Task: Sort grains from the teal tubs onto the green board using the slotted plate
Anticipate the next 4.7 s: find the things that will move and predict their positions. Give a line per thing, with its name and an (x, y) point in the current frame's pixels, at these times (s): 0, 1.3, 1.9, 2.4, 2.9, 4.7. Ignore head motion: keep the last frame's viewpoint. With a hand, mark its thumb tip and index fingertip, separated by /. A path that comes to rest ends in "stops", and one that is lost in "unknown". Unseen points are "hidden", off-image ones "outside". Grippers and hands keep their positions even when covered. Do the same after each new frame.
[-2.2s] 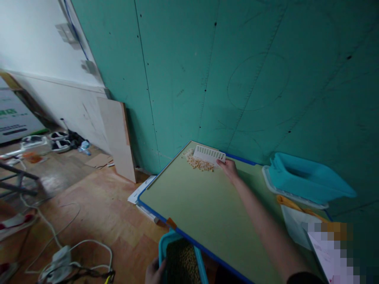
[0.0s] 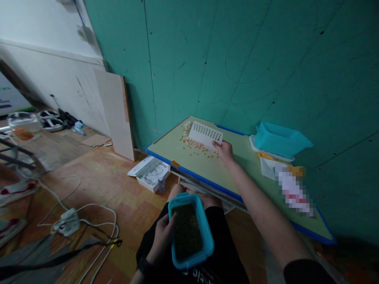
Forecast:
white slotted plate: (205, 136) (206, 136) (233, 142) (234, 152) (235, 152) (228, 154)
teal tub of green and yellow beans: (190, 231) (190, 230) (187, 229) (185, 202) hidden hidden
left hand: (178, 214)/(179, 220) (179, 213)/(180, 217) (177, 224)/(177, 224) (176, 205)/(177, 205) unknown
right hand: (212, 141)/(212, 143) (213, 142)/(213, 144) (239, 150)/(238, 148) (242, 159)/(241, 158) (243, 160)/(242, 159) (236, 164)/(234, 165)

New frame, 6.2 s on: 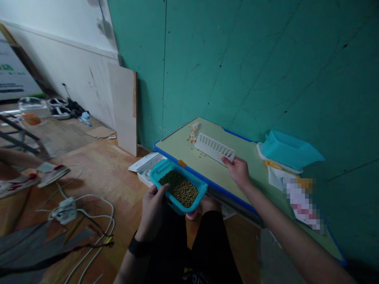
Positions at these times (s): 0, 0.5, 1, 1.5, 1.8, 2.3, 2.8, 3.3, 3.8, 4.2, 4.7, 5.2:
white slotted plate: (214, 149) (216, 150) (217, 148) (214, 152) (210, 158) (219, 145) (214, 144) (213, 144) (210, 145) (210, 145) (205, 147) (205, 160)
right hand: (222, 157)/(221, 158) (223, 157)/(222, 159) (224, 156)/(223, 157) (222, 160)/(222, 159) (218, 168)/(217, 167) (225, 155)/(225, 155) (222, 152)/(222, 152) (220, 152)/(220, 152) (218, 151)/(218, 151) (217, 152)/(217, 152) (212, 154)/(212, 153) (216, 168)/(213, 165)

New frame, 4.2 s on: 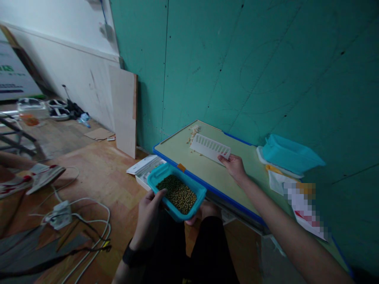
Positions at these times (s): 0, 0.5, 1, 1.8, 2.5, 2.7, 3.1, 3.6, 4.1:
white slotted plate: (210, 148) (205, 150) (205, 164) (230, 152) (228, 152) (227, 153) (222, 156) (232, 166) (228, 187)
teal tub of green and yellow beans: (177, 193) (174, 188) (176, 189) (184, 198) (185, 198) (185, 198) (185, 198) (188, 200) (192, 202)
left hand: (168, 189)/(166, 192) (166, 184)/(163, 190) (167, 185)/(164, 191) (177, 196)/(174, 195) (178, 196)/(174, 195) (177, 195)/(174, 193) (178, 195)/(175, 195) (179, 195)/(176, 195) (183, 197)/(182, 194)
right hand: (217, 156)/(217, 155) (212, 158)/(212, 157) (216, 173)/(214, 170) (239, 159)/(237, 161) (237, 160)/(234, 161) (236, 160)/(234, 162) (233, 164)/(229, 163) (239, 174)/(237, 175) (238, 199)/(234, 197)

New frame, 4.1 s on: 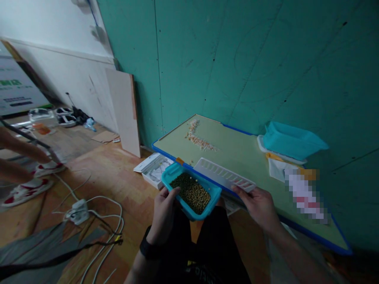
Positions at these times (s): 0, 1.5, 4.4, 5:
white slotted plate: (224, 176) (225, 139) (214, 142) (212, 144)
left hand: (181, 187)/(181, 185) (180, 188)/(177, 187) (182, 188)/(183, 197) (181, 188)/(183, 197)
right hand: (234, 186)/(231, 185) (232, 144)/(233, 145) (223, 148)/(222, 149) (221, 151)/(220, 151)

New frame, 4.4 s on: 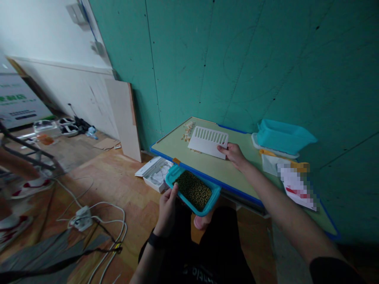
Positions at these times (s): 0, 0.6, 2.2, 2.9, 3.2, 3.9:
white slotted plate: (208, 142) (206, 144) (203, 148) (203, 150) (201, 157) (211, 137)
right hand: (216, 147)/(216, 148) (214, 149)/(214, 150) (212, 153)/(212, 154) (211, 157)/(211, 157) (208, 166)/(208, 164) (218, 146)/(219, 145)

